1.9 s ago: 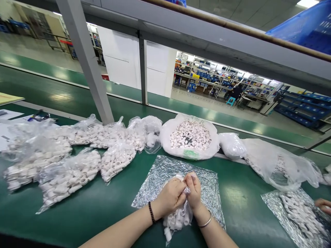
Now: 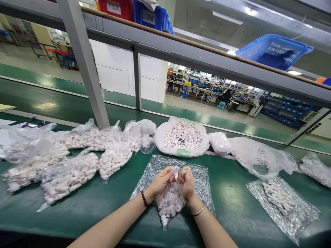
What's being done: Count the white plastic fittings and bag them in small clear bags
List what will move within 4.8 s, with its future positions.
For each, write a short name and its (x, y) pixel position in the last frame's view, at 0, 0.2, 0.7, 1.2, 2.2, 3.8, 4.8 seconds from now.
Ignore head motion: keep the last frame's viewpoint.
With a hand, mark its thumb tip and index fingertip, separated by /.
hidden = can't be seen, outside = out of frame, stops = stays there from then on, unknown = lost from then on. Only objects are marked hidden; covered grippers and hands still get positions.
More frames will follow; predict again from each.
small clear bag of white fittings: (170, 198) (170, 200) (170, 199) (168, 198) (169, 201) (173, 180) (170, 185)
left hand: (176, 170)/(173, 176) (178, 183)/(180, 172) (175, 169)/(177, 175) (174, 170)/(174, 168) (174, 178)/(172, 171) unknown
right hand: (186, 171)/(179, 177) (175, 178)/(172, 177) (176, 172)/(173, 170) (176, 177)/(173, 176) (174, 178)/(177, 165) (178, 168)/(181, 173) (165, 189)/(167, 172)

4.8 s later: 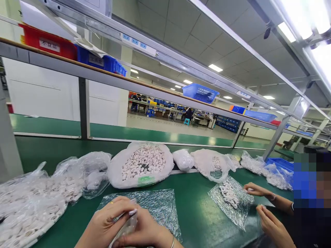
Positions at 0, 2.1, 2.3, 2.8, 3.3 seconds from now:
small clear bag of white fittings: (126, 231) outside outside stops
left hand: (129, 211)/(135, 212) outside (31, 246)/(26, 219) outside outside
right hand: (113, 239)/(119, 214) outside (143, 244)/(143, 237) outside outside

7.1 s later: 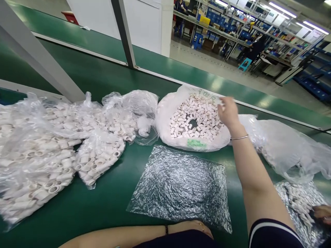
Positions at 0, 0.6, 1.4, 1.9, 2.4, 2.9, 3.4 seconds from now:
right hand: (219, 106)/(218, 99) (186, 119)/(191, 112) (202, 153)/(199, 154) (198, 161)/(195, 163) (193, 165)/(193, 166) (192, 145)/(189, 138) (172, 136)/(169, 133)

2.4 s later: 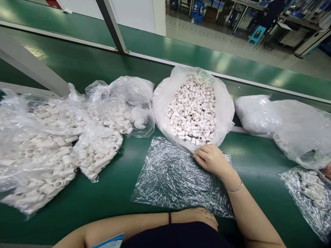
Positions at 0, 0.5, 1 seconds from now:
right hand: (194, 155)/(195, 156) (193, 134)/(190, 127) (171, 126)/(168, 122)

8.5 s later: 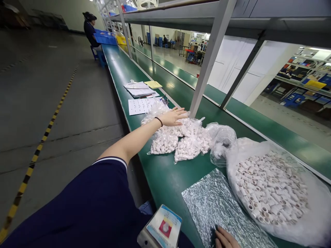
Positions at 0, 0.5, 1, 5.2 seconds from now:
left hand: (177, 121)/(179, 114) (188, 141)/(196, 125) (197, 144)/(205, 130) unknown

